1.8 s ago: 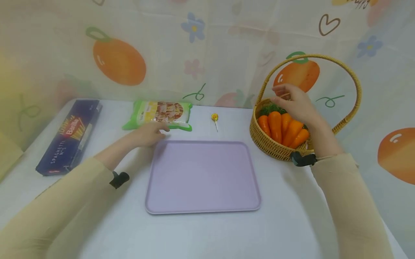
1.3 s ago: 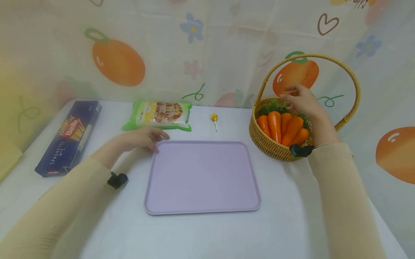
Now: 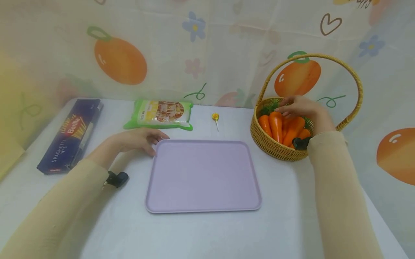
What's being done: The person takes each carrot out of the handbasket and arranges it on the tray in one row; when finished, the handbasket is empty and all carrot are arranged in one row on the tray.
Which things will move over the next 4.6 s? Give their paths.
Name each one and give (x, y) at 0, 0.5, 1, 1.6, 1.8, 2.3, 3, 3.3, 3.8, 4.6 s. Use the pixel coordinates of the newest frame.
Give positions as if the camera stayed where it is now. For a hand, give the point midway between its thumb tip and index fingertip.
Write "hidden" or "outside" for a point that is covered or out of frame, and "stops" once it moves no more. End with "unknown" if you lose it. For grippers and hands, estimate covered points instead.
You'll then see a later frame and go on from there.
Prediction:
orange toy carrot: (276, 127) (276, 127) (276, 126) (277, 126) (277, 124) (281, 119) (275, 106) (258, 109) (229, 123) (192, 151)
right hand: (272, 109) (270, 116) (269, 118) (271, 115) (272, 112) (279, 104) (272, 88) (256, 94) (226, 107) (188, 133)

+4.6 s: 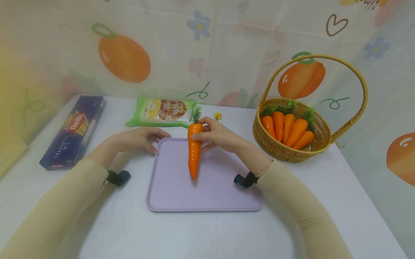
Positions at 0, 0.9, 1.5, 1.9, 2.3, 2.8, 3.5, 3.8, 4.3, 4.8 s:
orange toy carrot: (195, 150) (169, 167) (167, 172) (167, 173) (167, 173) (167, 172) (162, 173) stops
right hand: (190, 132) (167, 148) (165, 154) (165, 155) (166, 155) (167, 155) (171, 151) (176, 141) (192, 118) (225, 88)

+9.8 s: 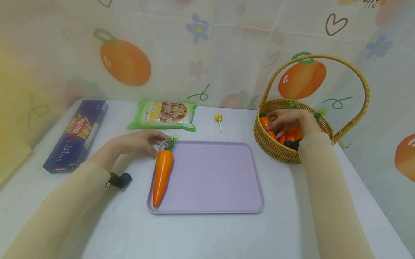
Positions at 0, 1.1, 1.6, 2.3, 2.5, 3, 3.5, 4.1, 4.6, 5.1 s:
orange toy carrot: (268, 128) (279, 117) (270, 111) (234, 124) (225, 130) (205, 144) (195, 155) (185, 166) (180, 172) (180, 176)
right hand: (262, 123) (273, 101) (265, 98) (228, 110) (220, 115) (200, 129) (191, 140) (182, 151) (177, 157) (176, 160)

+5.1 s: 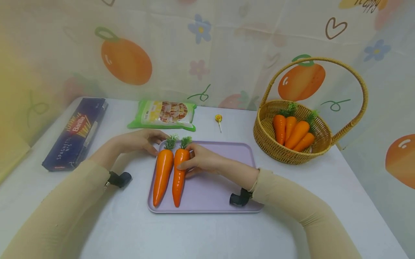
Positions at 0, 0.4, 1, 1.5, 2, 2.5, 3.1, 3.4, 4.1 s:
right hand: (177, 160) (177, 160) (177, 161) (178, 160) (180, 158) (188, 148) (207, 123) (222, 107) (262, 82)

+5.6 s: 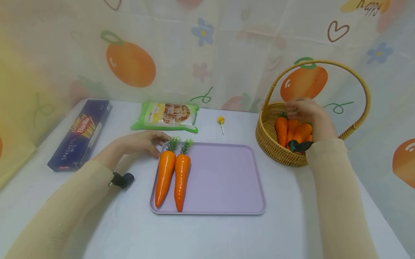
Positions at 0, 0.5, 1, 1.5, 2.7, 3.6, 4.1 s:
orange toy carrot: (282, 130) (282, 130) (275, 125) (274, 125) (275, 127) (280, 121) (286, 111)
right hand: (280, 103) (278, 111) (274, 114) (271, 118) (269, 120) (274, 112) (277, 100)

